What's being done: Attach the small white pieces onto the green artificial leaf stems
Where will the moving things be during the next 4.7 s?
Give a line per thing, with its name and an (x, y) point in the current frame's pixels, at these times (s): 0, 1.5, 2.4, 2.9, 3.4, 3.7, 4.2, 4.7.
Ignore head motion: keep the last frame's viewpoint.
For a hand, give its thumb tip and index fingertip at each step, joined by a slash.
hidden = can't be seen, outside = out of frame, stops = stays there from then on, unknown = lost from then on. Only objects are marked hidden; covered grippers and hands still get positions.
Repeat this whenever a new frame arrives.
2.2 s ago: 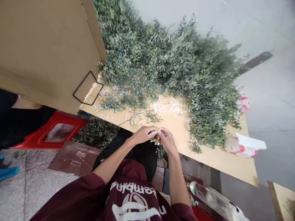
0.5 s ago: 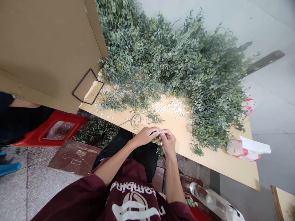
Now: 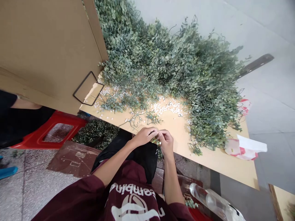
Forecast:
left hand: (158, 132)/(157, 137) (158, 134)/(155, 139) (158, 134)/(155, 138) (157, 133)/(154, 138) (158, 135)/(155, 139) (158, 135)/(156, 139) (159, 134)/(157, 138) (154, 141)/(153, 143)

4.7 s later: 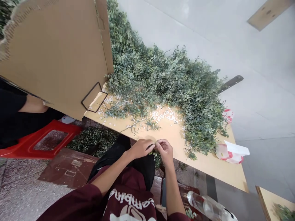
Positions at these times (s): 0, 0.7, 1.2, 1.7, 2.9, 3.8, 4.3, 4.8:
green artificial leaf sprig: hidden hidden hidden (199, 106) (157, 136) (158, 142) stops
left hand: (154, 146)/(152, 148) (108, 152)/(108, 143) (116, 152)/(118, 144) (127, 151)/(130, 145) (161, 136)/(160, 132) (159, 136)/(159, 139) stops
right hand: (157, 143)/(158, 143) (193, 121)/(191, 121) (195, 119)/(193, 119) (204, 109)/(202, 111) (172, 126)/(171, 127) (165, 138)/(164, 136) (163, 138)/(162, 139) (163, 138)/(162, 139)

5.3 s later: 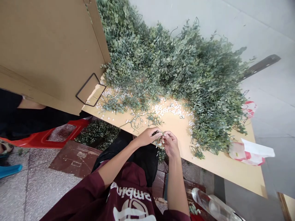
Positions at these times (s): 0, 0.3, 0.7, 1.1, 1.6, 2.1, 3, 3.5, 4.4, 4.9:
green artificial leaf sprig: (159, 141) (159, 140) (159, 141) (160, 141) (158, 141) (156, 129) (158, 133) (159, 136) stops
left hand: (162, 134)/(161, 136) (162, 134)/(161, 137) (162, 134)/(161, 137) (162, 134)/(162, 137) (161, 134)/(160, 136) (160, 129)/(158, 127) (162, 131)/(162, 125) (163, 133)/(162, 133) (162, 134)/(161, 135) (162, 135)/(161, 136)
right hand: (165, 135)/(165, 135) (164, 135)/(164, 136) (163, 135)/(163, 136) (164, 134)/(164, 132) (164, 133)/(162, 134) (163, 115)/(162, 115) (166, 133)/(166, 130) (166, 133)/(164, 133) stops

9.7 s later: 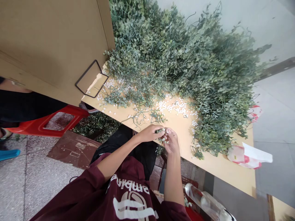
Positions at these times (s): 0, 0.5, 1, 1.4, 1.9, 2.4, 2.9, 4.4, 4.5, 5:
left hand: (165, 133)/(163, 136) (165, 132)/(164, 136) (164, 132)/(162, 136) (164, 132)/(162, 136) (164, 132)/(162, 135) (163, 131)/(161, 134) (167, 142)/(165, 135) (165, 136)/(163, 137) stops
right hand: (168, 130)/(166, 133) (168, 130)/(166, 133) (168, 131)/(166, 134) (167, 130)/(166, 134) (166, 130)/(165, 133) (165, 131)/(164, 131) (171, 111)/(171, 111) (167, 136)/(167, 137) stops

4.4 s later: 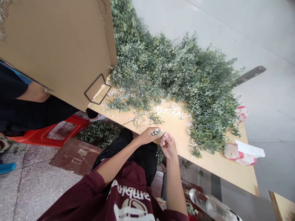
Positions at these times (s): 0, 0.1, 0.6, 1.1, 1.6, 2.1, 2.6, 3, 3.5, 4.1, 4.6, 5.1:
green artificial leaf sprig: (157, 133) (157, 133) (157, 132) (157, 133) (157, 132) (147, 138) hidden hidden hidden hidden hidden hidden
green artificial leaf sprig: hidden hidden hidden hidden hidden hidden hidden (240, 103) (254, 101) (221, 104) (162, 155) (174, 161)
left hand: (163, 134)/(162, 136) (163, 134)/(162, 136) (163, 134)/(162, 136) (163, 133)/(162, 135) (161, 132)/(160, 134) (151, 136)/(151, 136) (103, 143)/(98, 134) (129, 146)/(132, 139) (129, 149)/(131, 142) (138, 149)/(140, 140) (154, 152)/(157, 146) (151, 156)/(155, 157)
right hand: (165, 135)/(165, 136) (165, 135)/(165, 136) (165, 135)/(165, 136) (164, 133)/(163, 135) (163, 133)/(163, 133) (186, 115)/(185, 111) (208, 106)/(208, 105) (238, 105)/(238, 105) (261, 97)/(257, 102) (227, 109)/(225, 112) (170, 160)/(168, 158) (209, 172)/(207, 173)

